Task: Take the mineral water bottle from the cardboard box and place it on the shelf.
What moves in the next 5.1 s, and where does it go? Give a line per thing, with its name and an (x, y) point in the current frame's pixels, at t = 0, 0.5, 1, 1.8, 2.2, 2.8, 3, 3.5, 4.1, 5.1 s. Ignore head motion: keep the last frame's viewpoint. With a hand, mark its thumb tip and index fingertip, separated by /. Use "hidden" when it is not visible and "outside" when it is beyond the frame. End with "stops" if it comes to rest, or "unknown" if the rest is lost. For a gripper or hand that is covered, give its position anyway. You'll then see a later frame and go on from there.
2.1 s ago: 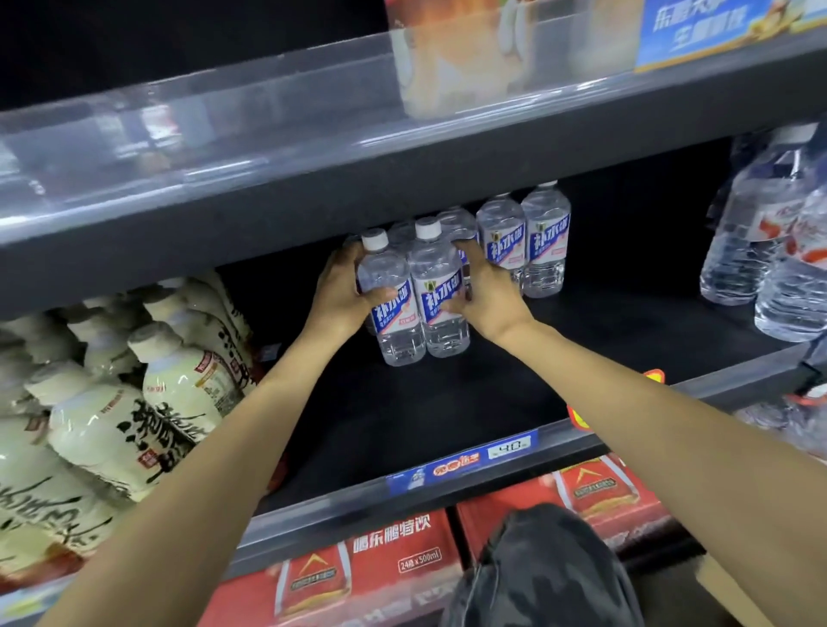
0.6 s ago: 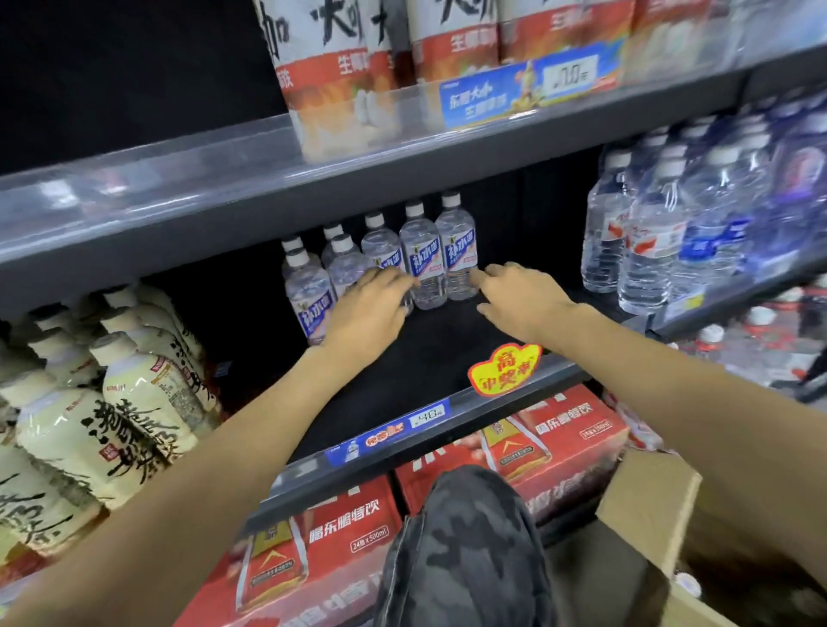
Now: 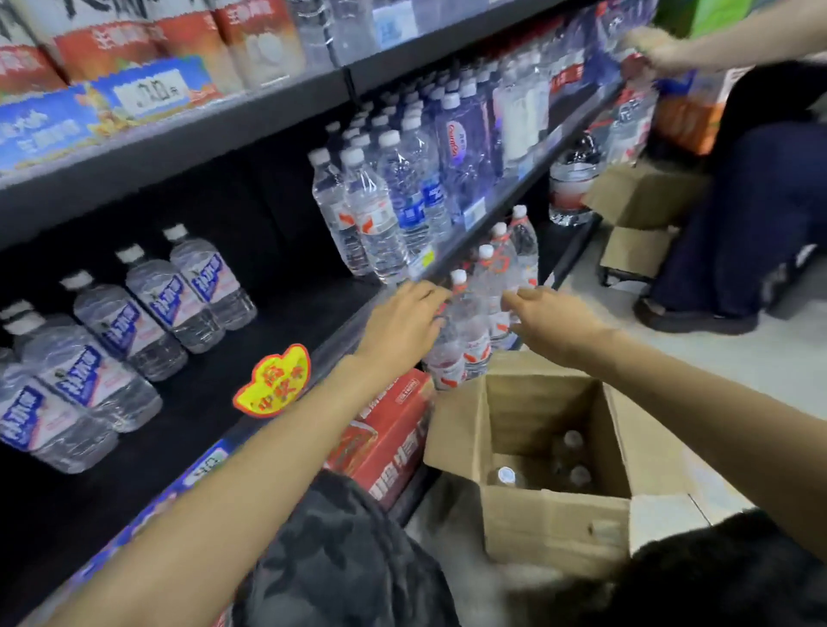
small water bottle with blue and pink label: (505, 478) (505, 478) (514, 483) (512, 467) (512, 443) (486, 388) (445, 353) (283, 260) (211, 320) (197, 317)
small water bottle with blue and pink label: hidden (550, 490) (546, 491) (550, 490) (549, 462) (551, 395) (531, 350) (380, 250) (261, 286) (233, 291)
left hand: (439, 317)/(448, 294) (522, 438)/(532, 416) (493, 485)/(512, 472) (500, 472)/(513, 458) (504, 438)/(514, 425) (479, 370)/(485, 349) (441, 331)/(444, 305) (286, 256)/(292, 228) (213, 308)/(223, 288) (208, 304)/(180, 248)
right hand: (515, 321)/(506, 304) (553, 433)/(540, 406) (550, 482)/(533, 477) (541, 495)/(528, 484) (545, 459)/(537, 450) (555, 379)/(537, 343) (540, 336)/(521, 296) (429, 234)/(404, 200) (310, 265)/(279, 241) (259, 300)/(229, 225)

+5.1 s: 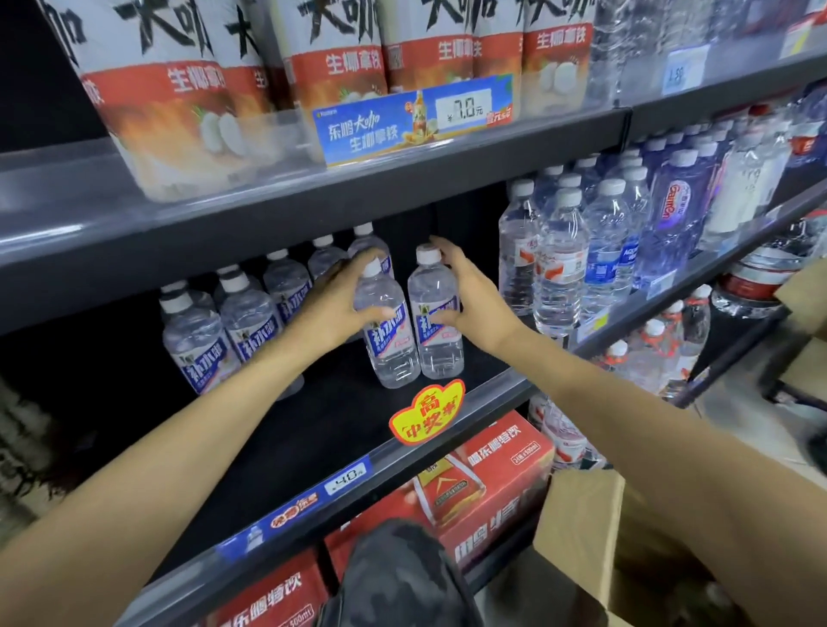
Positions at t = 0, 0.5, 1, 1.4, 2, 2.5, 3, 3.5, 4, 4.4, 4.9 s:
small water bottle with blue and pink label: (386, 326) (357, 324) (319, 325) (311, 326) stops
small water bottle with blue and pink label: (435, 314) (400, 310) (361, 311) (349, 308) (347, 307) (354, 311) stops
left hand: (390, 311)/(382, 250) (356, 309)/(356, 245) (310, 311)/(311, 243) (303, 307)/(297, 241) (305, 307)/(298, 244) (349, 302)/(365, 278) (543, 338)/(555, 313) (683, 458)/(695, 442) (672, 561)/(680, 539) outside/(701, 616) outside
right hand: (435, 321)/(434, 241) (403, 318)/(401, 265) (364, 316)/(360, 259) (353, 310)/(352, 255) (353, 312)/(362, 256) (441, 320)/(441, 301) (662, 385)/(659, 366) (789, 510)/(783, 491) (722, 572)/(700, 539) (713, 587)/(695, 574) (711, 583)/(690, 573)

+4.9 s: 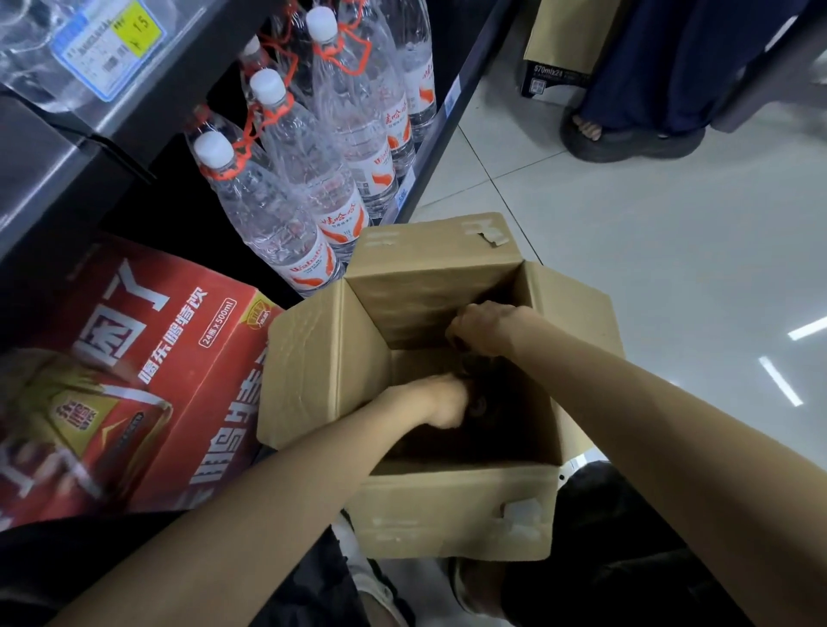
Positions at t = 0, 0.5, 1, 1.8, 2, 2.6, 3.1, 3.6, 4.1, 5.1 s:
small water bottle with blue and pink label: (473, 408) (416, 417) (417, 400) (262, 389) outside hidden hidden outside outside outside
small water bottle with blue and pink label: (478, 358) (465, 374) (474, 378) (443, 353) (353, 318) hidden outside outside outside outside
left hand: (455, 410)/(462, 404) (418, 434)/(415, 395) (424, 392)/(413, 359) (212, 276)/(183, 228) unknown
right hand: (473, 340)/(459, 337) (471, 360)/(456, 351) (467, 354)/(454, 338) (400, 236)/(403, 148) (299, 105)/outside unknown

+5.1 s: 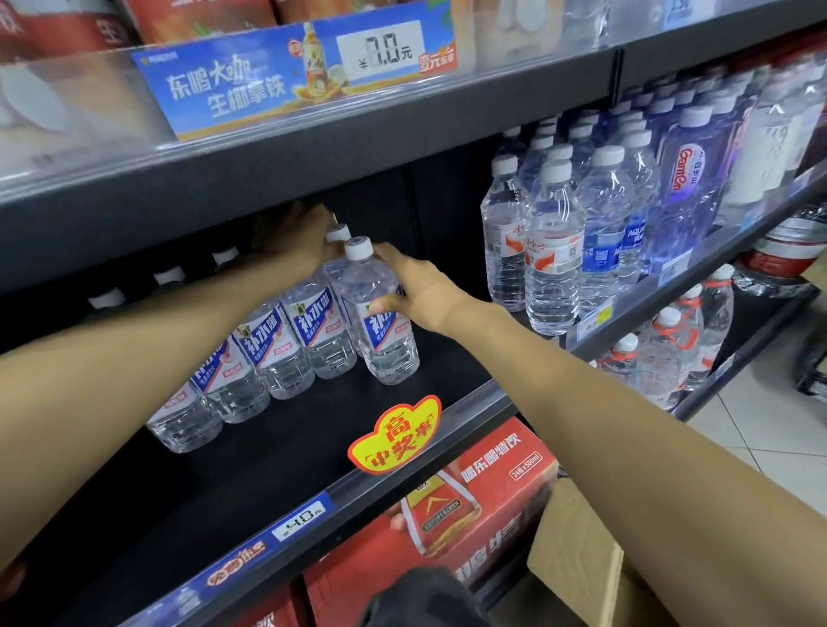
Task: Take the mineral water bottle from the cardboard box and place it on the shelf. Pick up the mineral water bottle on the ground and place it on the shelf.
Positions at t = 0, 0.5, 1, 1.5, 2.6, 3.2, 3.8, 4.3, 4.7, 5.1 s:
small water bottle with blue and pink label: (379, 314) (381, 316) (374, 332) stops
left hand: (348, 244)/(330, 224) (331, 263)/(335, 220) (274, 350)/(287, 310) (53, 581)/(74, 521) outside outside outside outside outside outside
right hand: (378, 306)/(370, 255) (377, 306)/(368, 254) (355, 374)/(349, 318) (145, 582)/(163, 506) outside outside outside outside outside outside

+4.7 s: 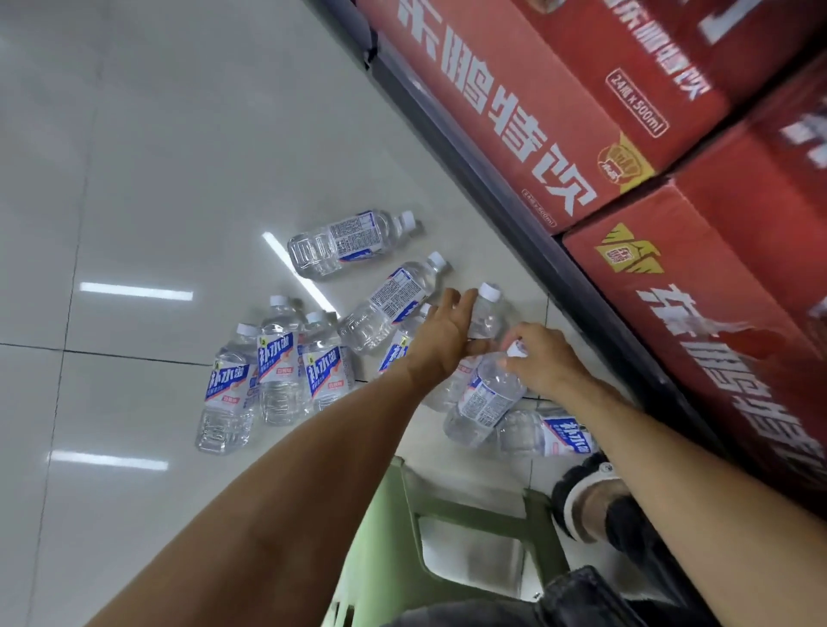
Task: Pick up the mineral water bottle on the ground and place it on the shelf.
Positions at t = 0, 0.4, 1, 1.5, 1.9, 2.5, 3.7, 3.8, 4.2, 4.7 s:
small water bottle with blue and pink label: (469, 344) (469, 326) (710, 535) hidden hidden hidden hidden hidden hidden hidden
small water bottle with blue and pink label: (487, 394) (519, 374) outside hidden hidden hidden hidden hidden hidden hidden
left hand: (497, 344)/(475, 293) (503, 325)/(492, 251) (719, 419)/(780, 225) unknown
right hand: (500, 359)/(504, 345) (535, 349)/(531, 330) outside unknown

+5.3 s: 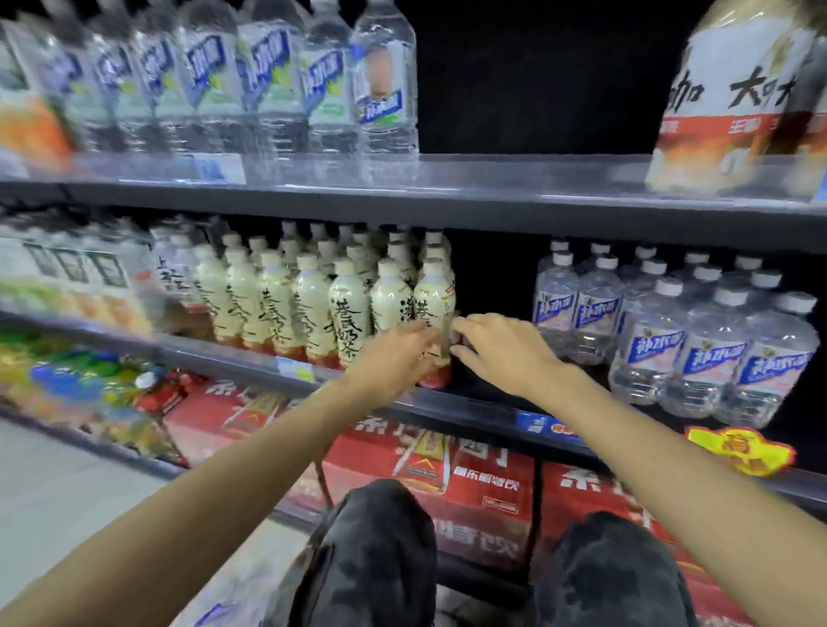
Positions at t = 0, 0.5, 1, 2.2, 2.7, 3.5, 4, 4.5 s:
small water bottle with blue and pink label: outside outside outside outside outside (259, 600) (238, 527) (281, 440)
small water bottle with blue and pink label: hidden outside outside outside outside (314, 593) (296, 511) (347, 422)
left hand: (434, 353)/(442, 339) (233, 439)/(246, 415) (224, 580)/(235, 555) outside/(287, 589) outside/(292, 600) (286, 601)/(267, 558) (272, 526)/(255, 475) (331, 439)/(314, 368)
right hand: (450, 343)/(456, 339) (260, 424)/(267, 419) (294, 539)/(289, 539) (343, 615)/(335, 596) outside/(339, 582) (304, 602)/(303, 537) (298, 521)/(293, 456) (363, 412)/(372, 330)

